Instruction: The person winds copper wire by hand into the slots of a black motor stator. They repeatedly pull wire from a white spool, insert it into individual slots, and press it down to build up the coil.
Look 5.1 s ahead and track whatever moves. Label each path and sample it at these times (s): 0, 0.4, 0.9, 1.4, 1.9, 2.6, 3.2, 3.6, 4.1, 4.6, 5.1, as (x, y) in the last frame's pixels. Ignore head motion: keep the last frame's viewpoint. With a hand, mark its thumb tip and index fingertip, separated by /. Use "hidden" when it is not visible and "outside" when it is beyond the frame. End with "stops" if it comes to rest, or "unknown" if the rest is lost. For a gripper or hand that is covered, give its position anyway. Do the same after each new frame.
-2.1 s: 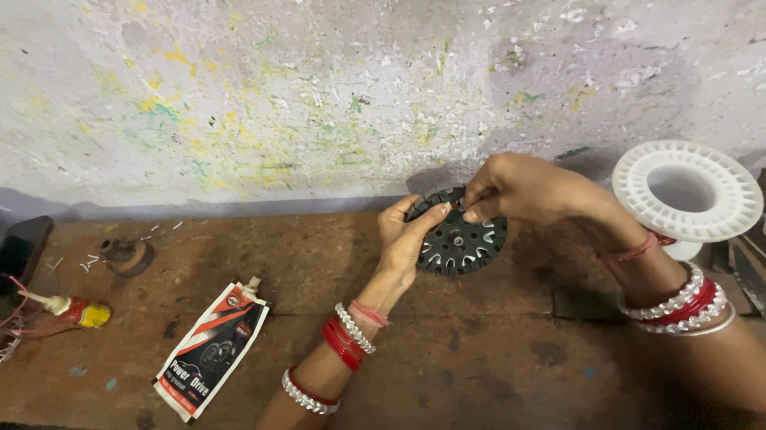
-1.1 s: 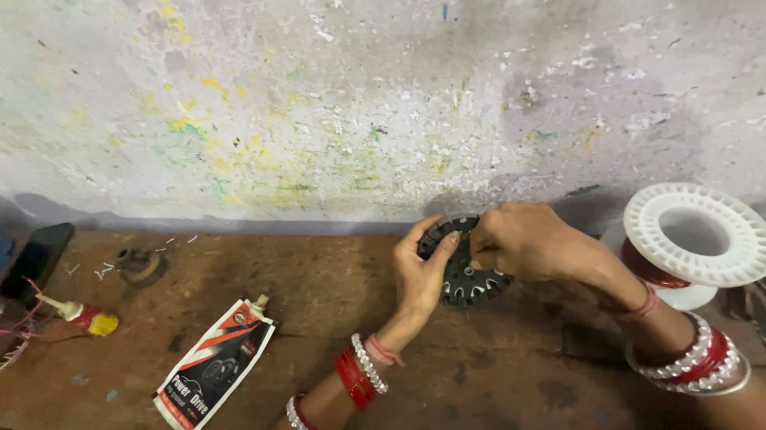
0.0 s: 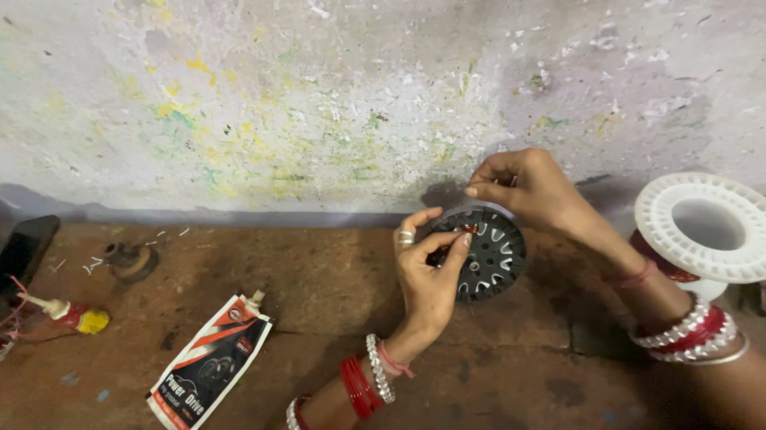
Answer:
thin copper wire strand: (469, 196) (452, 199) (475, 204) (480, 206) (488, 204) (491, 236) (493, 241) (497, 253) (494, 259) (498, 258) (490, 191)
left hand: (467, 242)/(464, 238) (464, 238)/(460, 236) (460, 238)/(428, 209) (469, 237)/(467, 216) (474, 235)/(473, 215) (473, 234)/(471, 207) (471, 233)/(456, 211) (471, 234)/(464, 210) (467, 234)/(452, 218) (478, 254)/(482, 243) (478, 238)/(469, 241)
right hand: (473, 193)/(473, 187) (456, 195)/(460, 190) (475, 210)/(476, 208) (482, 220)/(483, 216) (495, 208)/(496, 201) (500, 237)/(489, 228) (499, 247)/(488, 238) (510, 257)/(494, 250) (505, 258)/(486, 259) (507, 264)/(490, 256) (494, 186)/(498, 184)

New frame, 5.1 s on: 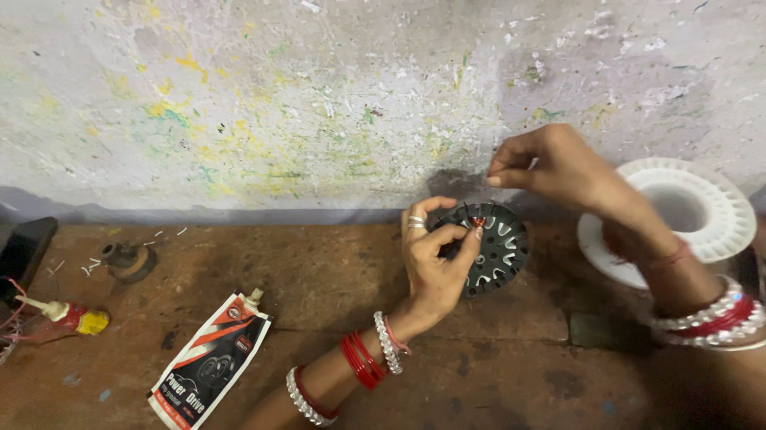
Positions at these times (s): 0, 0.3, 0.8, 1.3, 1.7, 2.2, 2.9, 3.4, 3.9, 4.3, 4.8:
thin copper wire strand: (488, 185) (459, 187) (466, 188) (477, 190) (489, 196) (494, 197) (498, 199) (508, 193) (507, 223) (504, 252) (500, 256)
left hand: (477, 233)/(468, 236) (474, 233)/(463, 240) (479, 233)/(468, 238) (481, 229)/(449, 186) (484, 227)/(480, 208) (482, 231)/(483, 206) (493, 223)/(479, 215) (492, 221)/(479, 215) (484, 227)/(473, 211) (476, 226)/(465, 216) (470, 228)/(467, 204)
right hand: (492, 180)/(496, 178) (461, 183)/(464, 176) (470, 185)/(473, 180) (484, 192)/(481, 183) (494, 197)/(498, 187) (501, 197)/(504, 187) (506, 193)/(505, 188) (518, 189)/(513, 184) (523, 229)/(497, 218) (523, 258)/(489, 253) (519, 263)/(487, 260)

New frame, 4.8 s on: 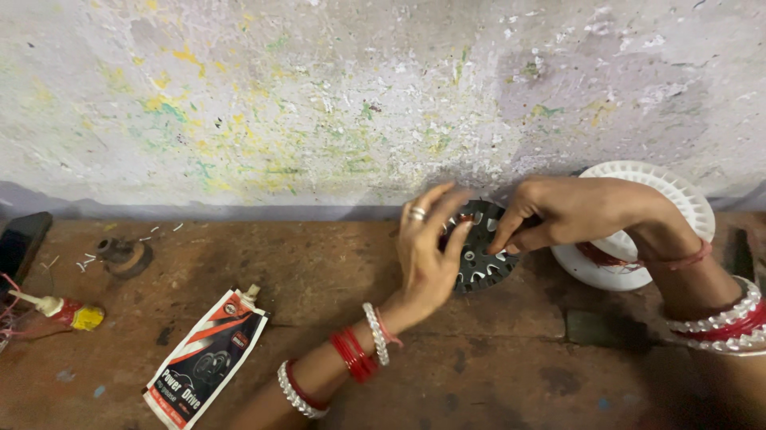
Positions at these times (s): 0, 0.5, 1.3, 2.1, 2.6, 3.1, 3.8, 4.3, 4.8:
white spool of copper wire: (632, 225) (632, 225) (615, 232) (655, 235) (670, 252) stops
thin copper wire strand: (496, 251) (488, 252) (467, 221) (462, 216) (465, 216) (505, 203) (455, 191) (467, 186) (474, 188)
left hand: (466, 223)/(463, 199) (474, 258)/(475, 239) (486, 249)/(475, 242) (478, 247)/(468, 245) (474, 244)/(468, 240) (458, 230)/(460, 223) (463, 234)/(458, 231) (471, 225)/(453, 186) (472, 221)/(472, 199)
right hand: (515, 257)/(483, 254) (505, 258)/(476, 255) (563, 188)/(628, 194) (607, 236)/(625, 149) (610, 226)/(651, 169) (512, 205)/(515, 200) (460, 187)/(463, 185) (473, 204)/(470, 198) (467, 203)/(476, 205)

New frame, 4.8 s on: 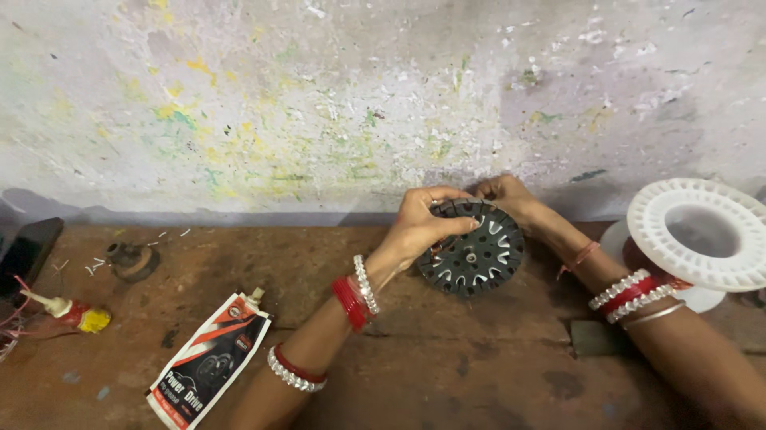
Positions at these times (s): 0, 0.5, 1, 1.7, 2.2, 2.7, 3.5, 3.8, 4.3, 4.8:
thin copper wire strand: (475, 195) (478, 186) (487, 193) (488, 230) (491, 257) (490, 266) (497, 232) (511, 201) (459, 182) (455, 188)
left hand: (473, 226)/(473, 204) (469, 223)/(463, 195) (471, 225)/(445, 180) (469, 223)/(470, 210) (465, 222)/(466, 217) (468, 224)/(453, 202) (485, 245)/(471, 235) (465, 224)/(455, 231) stops
right hand: (469, 209)/(477, 211) (486, 187)/(487, 182) (489, 189)/(497, 187) (488, 236)/(490, 229) (497, 258)/(496, 260) (499, 265)/(495, 270) (508, 231)/(496, 232) (513, 200)/(510, 195) (461, 178)/(468, 174) (458, 186)/(468, 193)

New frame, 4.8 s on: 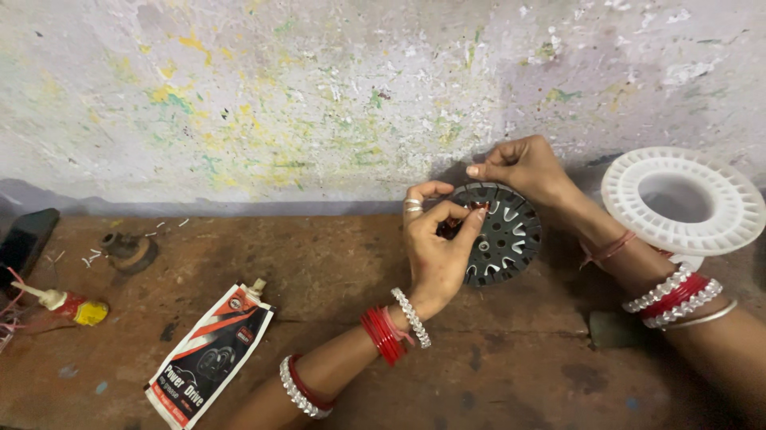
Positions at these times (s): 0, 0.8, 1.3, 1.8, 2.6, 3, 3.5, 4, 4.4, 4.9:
thin copper wire strand: (470, 174) (493, 184) (493, 193) (504, 183) (492, 181) (496, 188) (503, 176) (505, 190) (501, 227) (506, 245)
left hand: (481, 213)/(468, 222) (486, 218)/(469, 224) (569, 303)/(560, 286) (580, 331)/(575, 310) (530, 253)/(539, 239) (467, 160)/(472, 149) (473, 170)/(480, 171) (471, 172)/(480, 166) (479, 193)/(487, 199) (489, 215)/(490, 208)
right hand: (474, 172)/(484, 179) (491, 202)/(492, 203) (488, 208)/(500, 211) (492, 197)/(507, 202) (482, 197)/(494, 201) (494, 199)/(497, 195) (508, 173)/(509, 181) (517, 191)/(508, 188) (510, 236)/(497, 228) (516, 245)/(496, 241)

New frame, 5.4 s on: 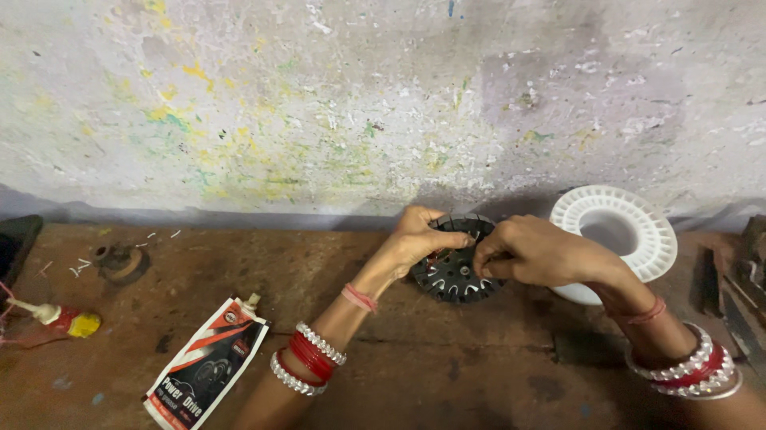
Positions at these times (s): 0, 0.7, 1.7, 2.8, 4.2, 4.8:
black motor stator: (462, 260) (463, 261) (478, 260) stops
white spool of copper wire: (607, 245) (607, 245) (589, 254) (644, 244) stops
thin copper wire strand: (480, 274) (483, 275) (480, 238) (502, 225) (464, 208) (476, 207)
left hand: (466, 243)/(466, 234) (467, 250)/(467, 241) (494, 269)/(478, 268) (484, 263)/(475, 256) (474, 240)/(462, 244) (473, 238)/(461, 210)
right hand: (484, 273)/(473, 271) (493, 278)/(474, 273) (538, 208)/(585, 180) (509, 243)/(491, 220) (469, 205)/(474, 202) (470, 222)/(474, 221)

